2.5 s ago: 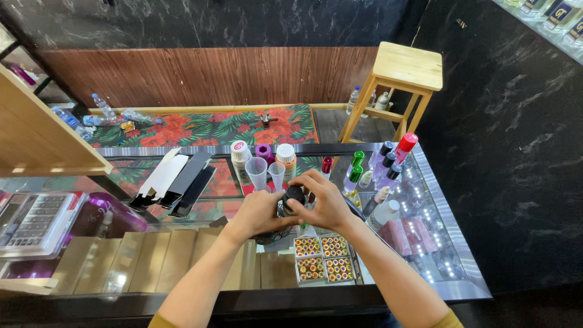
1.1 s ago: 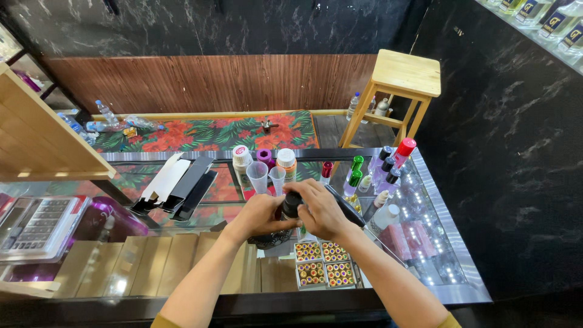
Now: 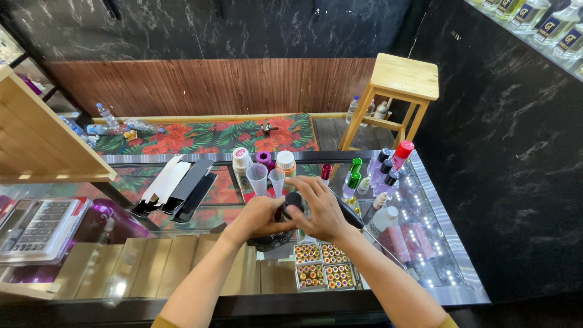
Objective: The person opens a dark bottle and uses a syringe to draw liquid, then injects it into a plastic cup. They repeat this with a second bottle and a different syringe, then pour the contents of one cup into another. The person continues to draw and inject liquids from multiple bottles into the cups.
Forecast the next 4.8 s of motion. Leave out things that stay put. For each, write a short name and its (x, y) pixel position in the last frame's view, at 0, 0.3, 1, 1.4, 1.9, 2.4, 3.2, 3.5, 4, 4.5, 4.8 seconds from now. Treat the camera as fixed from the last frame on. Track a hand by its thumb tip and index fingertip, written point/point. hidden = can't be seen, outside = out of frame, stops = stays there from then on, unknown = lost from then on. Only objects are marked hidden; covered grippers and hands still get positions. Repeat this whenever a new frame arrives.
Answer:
black screw cap: (293, 200) (294, 200) (302, 190) (299, 198) hidden hidden hidden hidden hidden hidden hidden
translucent inner bottle plug: hidden hidden (287, 204) (290, 203) (305, 204) hidden hidden hidden hidden hidden hidden
left hand: (297, 227)/(279, 215) (292, 225)/(278, 215) (295, 237)/(280, 215) (296, 231)/(280, 213) (300, 233)/(287, 212) (306, 233)/(294, 212) (306, 229)/(292, 211) (303, 235)/(292, 217) (306, 230)/(296, 210) (304, 237)/(298, 213) (305, 232)/(295, 214)
right hand: (289, 205)/(285, 180) (283, 211)/(283, 179) (294, 194)/(303, 194) (301, 185)/(298, 187) (288, 200)/(300, 198) (298, 197)/(310, 200) (300, 198)/(311, 203) (293, 203)/(307, 208) (298, 196)/(313, 205) (297, 192)/(307, 209) (293, 199)/(310, 205)

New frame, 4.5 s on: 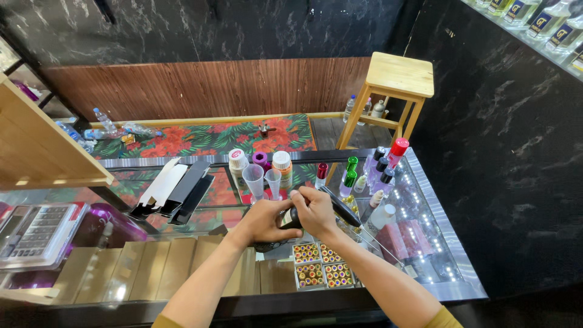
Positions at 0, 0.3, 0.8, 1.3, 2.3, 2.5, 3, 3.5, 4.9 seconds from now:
left hand: (301, 236)/(295, 213) (302, 231)/(292, 214) (305, 233)/(292, 211) (300, 228)/(293, 217) (300, 225)/(298, 211) (301, 223)/(301, 207) (300, 224)/(298, 212) (299, 227)/(299, 212) (297, 227)/(296, 201)

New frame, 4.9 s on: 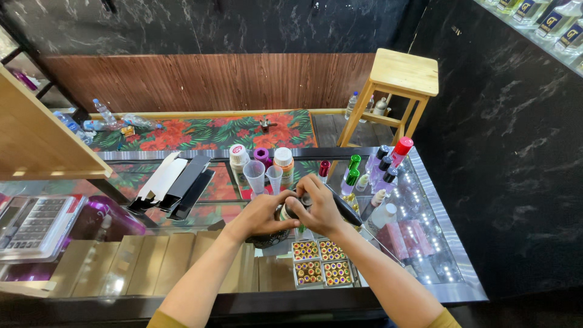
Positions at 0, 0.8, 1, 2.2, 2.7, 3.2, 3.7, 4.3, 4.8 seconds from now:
translucent inner bottle plug: (305, 200) (314, 240) stops
clear syringe with needle: hidden hidden (313, 203) (321, 178) (339, 170) (342, 171) (335, 172) stops
right hand: (287, 197)/(300, 198) (304, 187)/(305, 185) (316, 187)/(324, 190) (332, 167)/(324, 157) (360, 162)/(346, 153) (366, 157)/(351, 151) (353, 160)/(332, 164) (356, 159)/(331, 173) (367, 162)/(331, 173)

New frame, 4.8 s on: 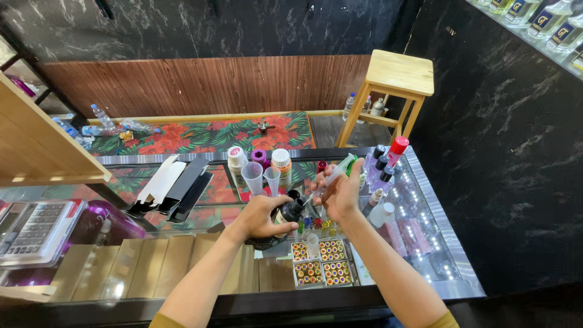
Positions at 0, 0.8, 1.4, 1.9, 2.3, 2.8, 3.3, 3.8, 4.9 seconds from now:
clear syringe with needle: (333, 176) (340, 165) stops
small plastic measuring cup: (272, 179) (272, 179) (272, 179) (272, 179) (276, 178) (277, 185) stops
left hand: (295, 228)/(293, 204) (297, 226)/(294, 197) (272, 206)/(264, 204) (271, 200)/(266, 199) (282, 197)/(273, 191) (280, 203)/(270, 203) (275, 205)/(266, 201) stops
right hand: (364, 161)/(328, 173) (351, 159)/(346, 150) (351, 160)/(345, 150) (350, 158)/(344, 150) (347, 160)/(355, 148) (345, 159)/(378, 149) (351, 156)/(376, 145) stops

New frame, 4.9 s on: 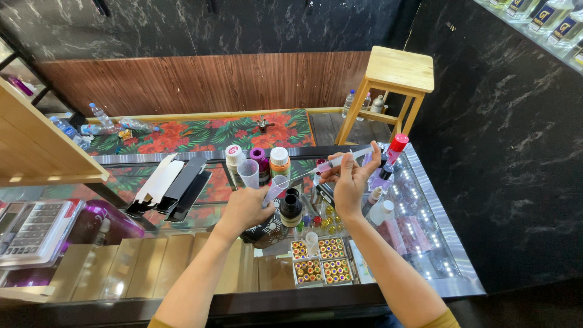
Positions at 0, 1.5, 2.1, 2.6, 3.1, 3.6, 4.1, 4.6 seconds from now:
dark bottle with pale label: (291, 209) (291, 209) (291, 209) (291, 209) (291, 208) (281, 210) (276, 208) (276, 208)
left hand: (272, 204)/(264, 200) (273, 204)/(264, 201) (276, 207)/(261, 207) (279, 202)/(267, 210) (289, 231)/(280, 212) (288, 228)/(276, 207) (282, 227)/(267, 210) (282, 226)/(266, 209)

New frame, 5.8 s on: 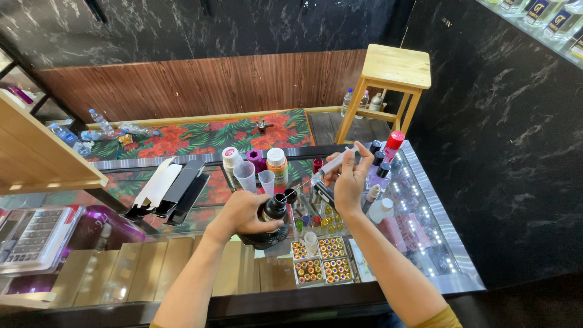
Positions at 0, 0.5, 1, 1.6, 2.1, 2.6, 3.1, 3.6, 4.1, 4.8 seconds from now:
translucent inner bottle plug: (310, 237) (310, 237) (310, 237) (308, 233) (296, 215) (282, 194) (280, 202) stops
clear syringe with needle: (335, 162) (306, 179) (305, 191) (305, 189) hidden hidden hidden hidden hidden hidden
left hand: (281, 227)/(266, 210) (282, 227)/(268, 209) (284, 229)/(274, 206) (285, 229)/(274, 206) (286, 230)/(274, 208) (288, 229)/(274, 212) (276, 199)/(289, 203) (276, 197)/(284, 210) (278, 197)/(286, 204) (278, 200)/(285, 214)
right hand: (354, 153)/(355, 144) (298, 181)/(298, 167) (297, 197)/(299, 190) (299, 225)/(301, 228) (297, 207)/(294, 201) (287, 201)/(284, 201) (286, 206)/(282, 204) (284, 197)/(274, 195) (280, 197)/(273, 196) (279, 197)/(269, 198)

